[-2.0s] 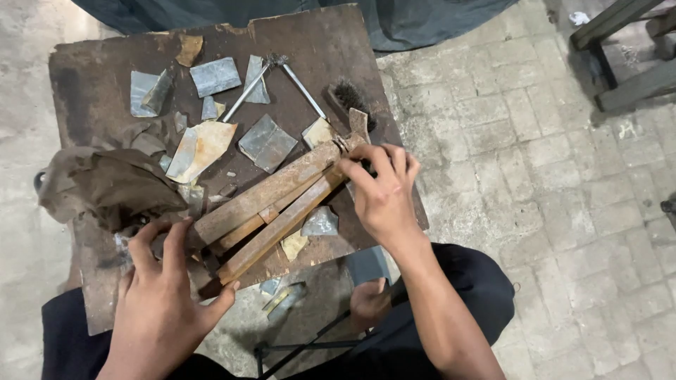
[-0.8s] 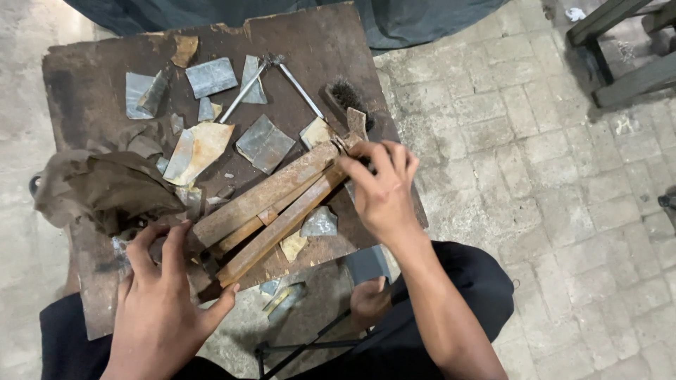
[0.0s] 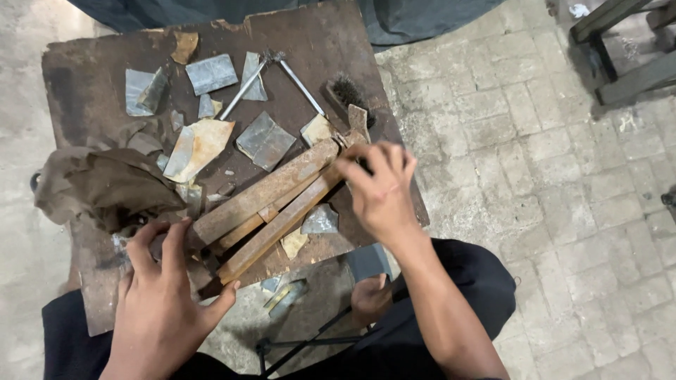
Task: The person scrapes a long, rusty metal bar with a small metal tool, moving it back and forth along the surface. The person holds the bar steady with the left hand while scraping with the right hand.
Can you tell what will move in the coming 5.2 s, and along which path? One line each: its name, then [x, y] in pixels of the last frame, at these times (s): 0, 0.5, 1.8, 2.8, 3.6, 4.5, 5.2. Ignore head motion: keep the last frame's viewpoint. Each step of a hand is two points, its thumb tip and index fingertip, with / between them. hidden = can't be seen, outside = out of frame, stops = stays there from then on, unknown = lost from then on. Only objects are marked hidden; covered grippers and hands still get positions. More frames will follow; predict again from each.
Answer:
small flat scraping piece: [340, 160] [328, 169] [338, 158] [331, 167] [328, 170] [326, 172] [341, 155]
right hand: [362, 161]/[335, 159] [339, 175]/[324, 174] [357, 162]/[336, 160] [350, 172]/[323, 170] [339, 174]/[325, 172] [346, 176]/[324, 180] [364, 159]/[338, 155]

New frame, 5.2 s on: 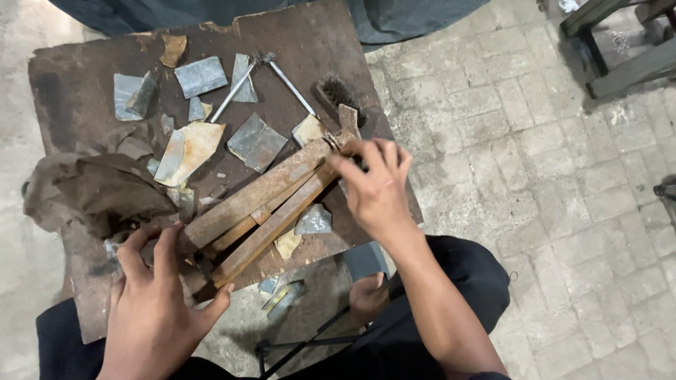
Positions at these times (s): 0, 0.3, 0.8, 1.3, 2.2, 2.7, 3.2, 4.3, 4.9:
small flat scraping piece: [332, 155] [332, 155] [320, 170] [329, 163] [320, 168] [332, 159] [328, 161] [319, 171] [323, 168]
right hand: [355, 159]/[329, 155] [362, 158]/[330, 156] [336, 174]/[314, 172] [347, 163]/[323, 162] [336, 174]/[317, 173] [353, 161]/[328, 157] [348, 163]/[324, 163] [344, 176]/[315, 174] [344, 171]/[316, 169]

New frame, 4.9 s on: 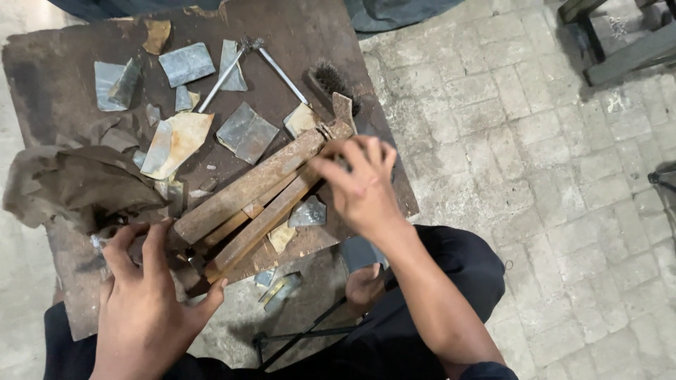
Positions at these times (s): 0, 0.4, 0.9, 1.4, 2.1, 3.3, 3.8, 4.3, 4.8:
small flat scraping piece: [315, 158] [323, 149] [317, 159] [310, 167] [321, 153] [323, 155] [315, 169] [307, 174] [345, 148]
right hand: [337, 161]/[307, 159] [346, 151]/[320, 150] [336, 161]/[310, 158] [339, 173]/[308, 174] [344, 161]/[318, 159] [346, 159]/[320, 157] [344, 170]/[306, 175] [347, 182]/[305, 181] [371, 150]/[346, 149]

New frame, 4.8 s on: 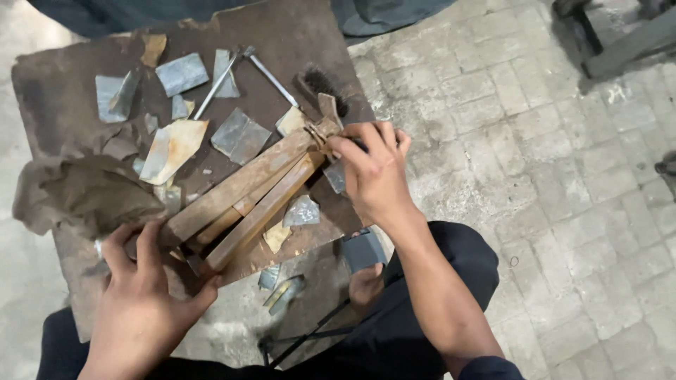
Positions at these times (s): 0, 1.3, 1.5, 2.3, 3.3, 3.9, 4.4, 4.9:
small flat scraping piece: [331, 145] [307, 172] [305, 172] [294, 182] [302, 164] [294, 168] [264, 203] [276, 188]
right hand: [355, 145]/[332, 146] [307, 175]/[310, 187] [305, 176]/[313, 188] [294, 186]/[294, 193] [303, 165]/[304, 164] [294, 170]/[297, 170] [266, 206]/[265, 204] [279, 191]/[277, 188]

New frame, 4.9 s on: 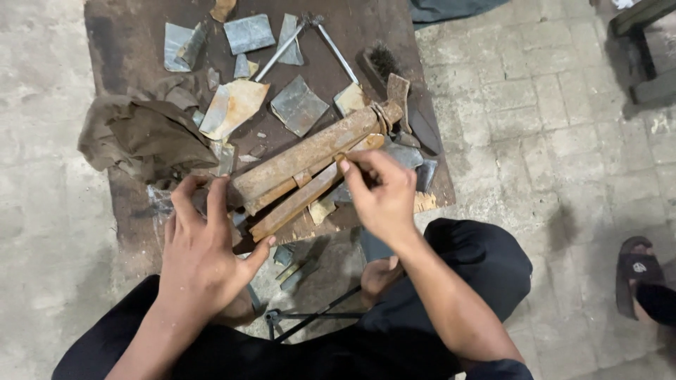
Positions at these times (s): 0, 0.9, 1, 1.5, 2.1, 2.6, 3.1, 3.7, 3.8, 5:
small flat scraping piece: [342, 159] [319, 183] [335, 166] [318, 185] [318, 180] [265, 224] [252, 215] [248, 228] [246, 223] [264, 218]
left hand: [272, 239]/[225, 184] [275, 239]/[226, 182] [270, 244]/[226, 182] [260, 250]/[224, 180] [261, 251]/[225, 181] [257, 248]/[223, 179] [250, 251]/[222, 180] [245, 245]/[220, 177] [241, 248]/[220, 178] [249, 250]/[218, 174]
right hand: [346, 162]/[342, 160] [321, 186]/[316, 185] [338, 169]/[335, 169] [320, 186]/[318, 193] [320, 183]/[319, 184] [269, 229]/[265, 230] [256, 221]/[253, 224] [250, 231]/[253, 232] [249, 227]/[254, 230] [266, 220]/[267, 225]

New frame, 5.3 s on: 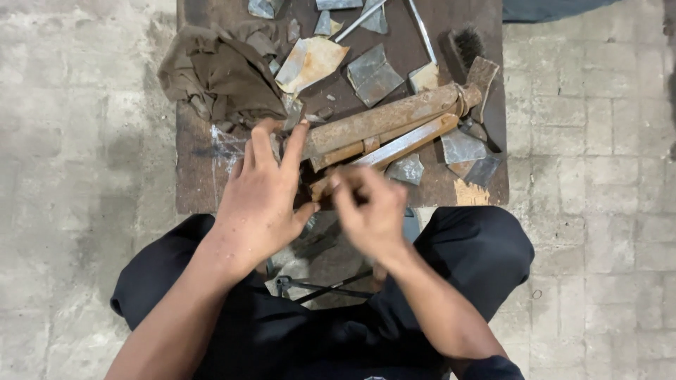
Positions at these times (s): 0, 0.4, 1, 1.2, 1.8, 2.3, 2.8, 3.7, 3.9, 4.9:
small flat scraping piece: [336, 175] [345, 179] [345, 175] [330, 190] [327, 191] [359, 160] [324, 185] [315, 192] [324, 184] [322, 188]
left hand: [312, 210]/[303, 124] [309, 207]/[303, 121] [310, 202]/[299, 114] stops
right hand: [338, 176]/[335, 181] [336, 185]/[341, 194] [341, 175]/[352, 191] [323, 196]/[328, 203] [322, 195]/[324, 203] [367, 160]/[370, 155] [337, 195]/[325, 190] [324, 202]/[314, 201] [336, 192]/[329, 186] [332, 192]/[324, 190]

